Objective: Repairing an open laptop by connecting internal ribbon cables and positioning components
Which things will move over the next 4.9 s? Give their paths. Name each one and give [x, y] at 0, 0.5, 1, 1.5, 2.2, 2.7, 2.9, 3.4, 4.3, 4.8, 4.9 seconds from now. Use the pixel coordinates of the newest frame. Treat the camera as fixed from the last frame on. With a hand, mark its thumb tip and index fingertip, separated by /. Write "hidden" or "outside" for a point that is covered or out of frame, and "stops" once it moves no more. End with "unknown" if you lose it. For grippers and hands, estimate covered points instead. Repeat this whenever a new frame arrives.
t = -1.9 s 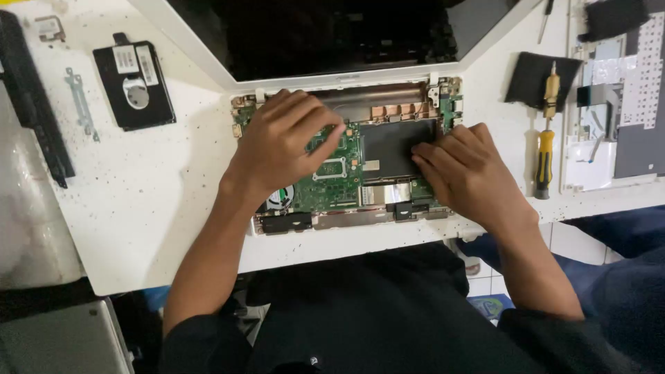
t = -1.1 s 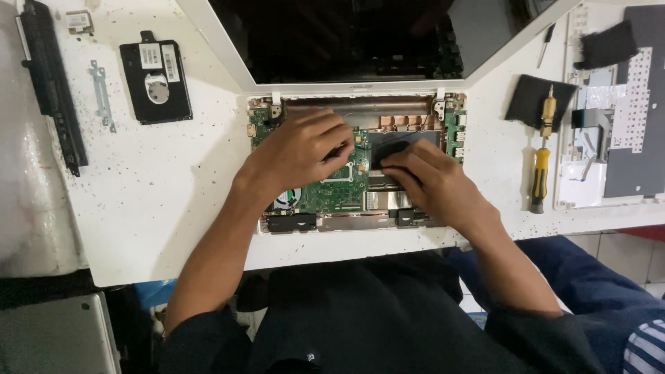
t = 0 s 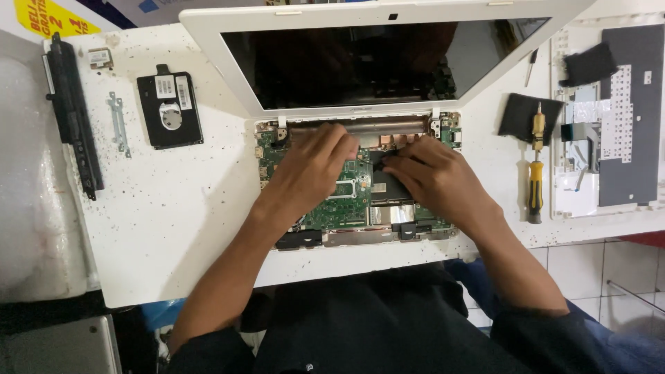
small black foam pad: [382, 162] [397, 169] [385, 175] [383, 175] [376, 173] [380, 174] [378, 172] [377, 171] [379, 166] stops
left hand: [347, 149]/[348, 154] [345, 141]/[339, 143] [344, 142]/[342, 144] [343, 143]/[341, 148] [346, 148]/[344, 151] [339, 140]/[338, 141] stops
right hand: [386, 168]/[387, 167] [403, 185]/[392, 155] [388, 179]/[394, 173] [395, 182]/[393, 178] [379, 181]/[375, 179] [389, 181]/[382, 176] [385, 184]/[383, 177] [381, 175]/[377, 174] [377, 169]/[378, 166] [388, 167]/[381, 164] [387, 168]/[381, 167]

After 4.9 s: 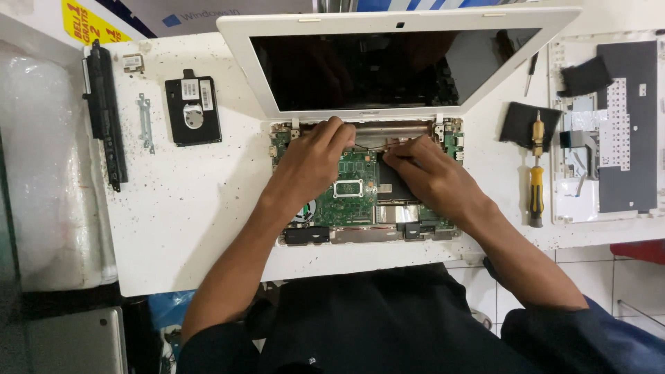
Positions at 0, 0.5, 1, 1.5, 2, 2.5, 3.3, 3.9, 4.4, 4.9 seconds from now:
small black foam pad: [383, 158] [385, 158] [397, 157] [415, 168] [392, 187] [413, 194] [416, 192] [447, 188] [423, 165] [410, 174]
thin black cable: [359, 146] [359, 145] [359, 133] [360, 129] [358, 130] [360, 136] [361, 136] [371, 139] [364, 139] [355, 135]
left hand: [345, 138]/[346, 142] [346, 138]/[347, 141] [342, 131]/[345, 133] [339, 128]/[347, 124] [336, 131]/[346, 126] [338, 134]/[350, 131] [338, 139]/[343, 143] [339, 145]/[354, 138] [336, 142]/[349, 137] [333, 145]/[340, 137]
right hand: [392, 163]/[386, 162] [393, 169]/[390, 169] [392, 174]/[396, 171] [400, 166]/[402, 162] [378, 191]/[378, 185] [386, 195]/[384, 189] [401, 197]/[402, 195] [439, 188]/[443, 187] [423, 168]/[423, 164] [415, 167]/[415, 166]

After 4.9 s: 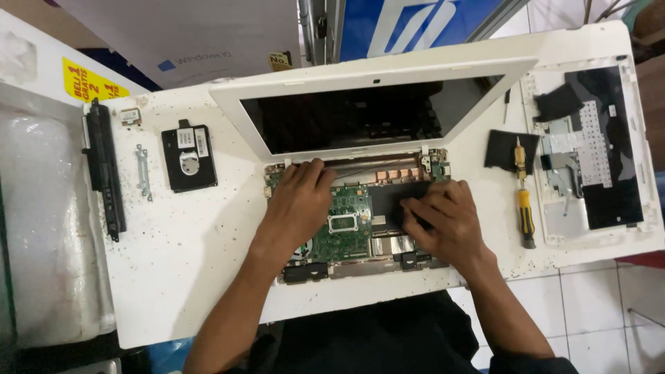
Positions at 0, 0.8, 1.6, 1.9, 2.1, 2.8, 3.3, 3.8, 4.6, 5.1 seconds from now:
small black foam pad: [401, 211] [419, 204] [408, 193] [410, 186] [403, 196] [426, 200] [412, 222] [423, 208] [408, 205] [380, 225]
left hand: [325, 186]/[332, 178] [328, 183]/[327, 178] [326, 180]/[329, 177] [330, 181]/[329, 178] [331, 178]/[327, 179] [323, 174]/[322, 179] stops
right hand: [404, 204]/[404, 203] [416, 201]/[414, 194] [407, 196]/[404, 191] [409, 192]/[406, 185] [401, 197]/[397, 193] [425, 200]/[427, 200] [411, 224]/[418, 224] [418, 212]/[425, 215] [406, 210]/[410, 213] [381, 227]/[385, 229]

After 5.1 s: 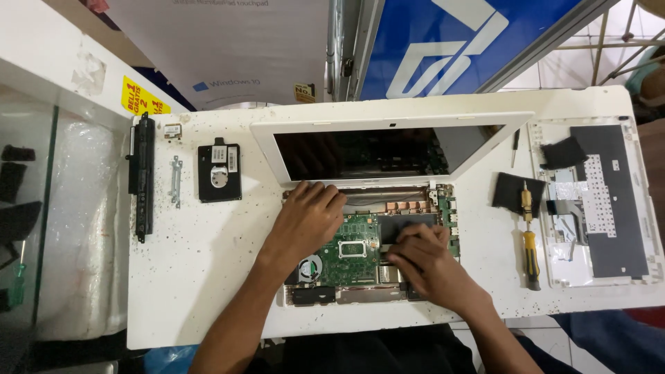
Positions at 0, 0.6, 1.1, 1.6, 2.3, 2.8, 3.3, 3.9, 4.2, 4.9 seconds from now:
small black foam pad: [392, 251] [405, 246] [393, 249] [405, 225] [409, 234] [407, 240] [442, 233] [437, 228] [420, 229] [419, 222]
thin black cable: [356, 203] [354, 204] [355, 203] [357, 207] hidden hidden hidden hidden hidden [389, 204]
left hand: [339, 204]/[338, 205] [336, 206]/[336, 206] [337, 205]/[335, 209] [339, 209]/[339, 210] [392, 283]/[392, 223] [380, 308]/[409, 235] [393, 308]/[404, 237] [410, 246]/[398, 237] [410, 254]/[420, 238] [369, 209]/[382, 200]
right hand: [393, 253]/[396, 256] [401, 246]/[403, 251] [393, 249]/[390, 244] [404, 231]/[403, 227] [408, 238]/[405, 236] [403, 243]/[401, 234] [437, 229]/[444, 231] [436, 233]/[435, 228] [419, 230]/[417, 222] [418, 212]/[425, 211]

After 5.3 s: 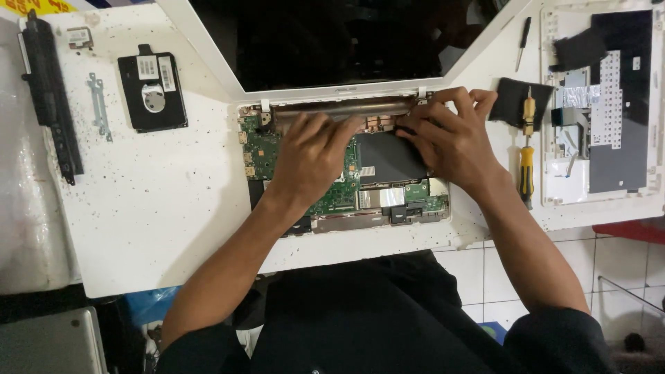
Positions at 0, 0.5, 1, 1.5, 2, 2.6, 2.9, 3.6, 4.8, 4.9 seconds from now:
small black foam pad: [402, 131] [406, 124] [415, 122] [417, 113] [399, 130] [410, 129] [408, 132] [404, 123] [402, 130] [407, 137]
left hand: [348, 128]/[361, 116] [340, 116]/[347, 112] [339, 118]/[348, 111] [337, 122]/[350, 113] [342, 120]/[350, 117] [344, 120]/[351, 115] [346, 122]/[352, 117] stops
right hand: [401, 127]/[408, 125] [400, 122]/[412, 121] [423, 117]/[428, 122] [425, 112]/[426, 121] [397, 130]/[401, 128] [409, 128]/[407, 121] [396, 125]/[404, 124] [401, 126]/[404, 126] [400, 134]/[399, 124] [402, 139]/[405, 133]

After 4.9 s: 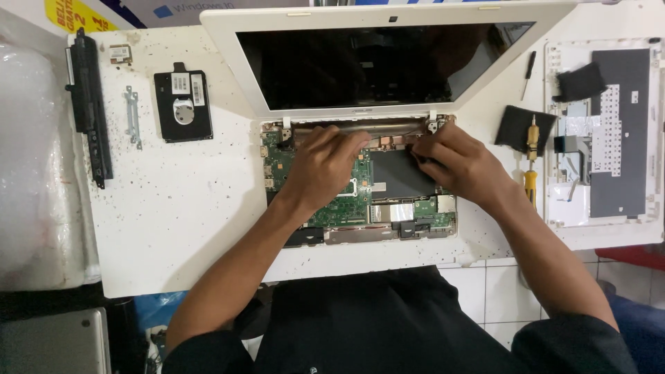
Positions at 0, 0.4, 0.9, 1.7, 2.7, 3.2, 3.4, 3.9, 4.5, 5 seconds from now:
small black foam pad: [419, 157] [424, 162] [422, 150] [415, 152] [417, 140] [447, 131] [430, 139] [432, 136] [429, 136] [414, 134]
right hand: [414, 158]/[416, 152] [412, 162]/[420, 157] [416, 147]/[417, 142] [410, 153]/[413, 148] [412, 143]/[420, 139] [440, 132]/[440, 127] [423, 141]/[423, 134] [421, 137]/[421, 128] [428, 139]/[431, 137] [424, 138]/[417, 138]

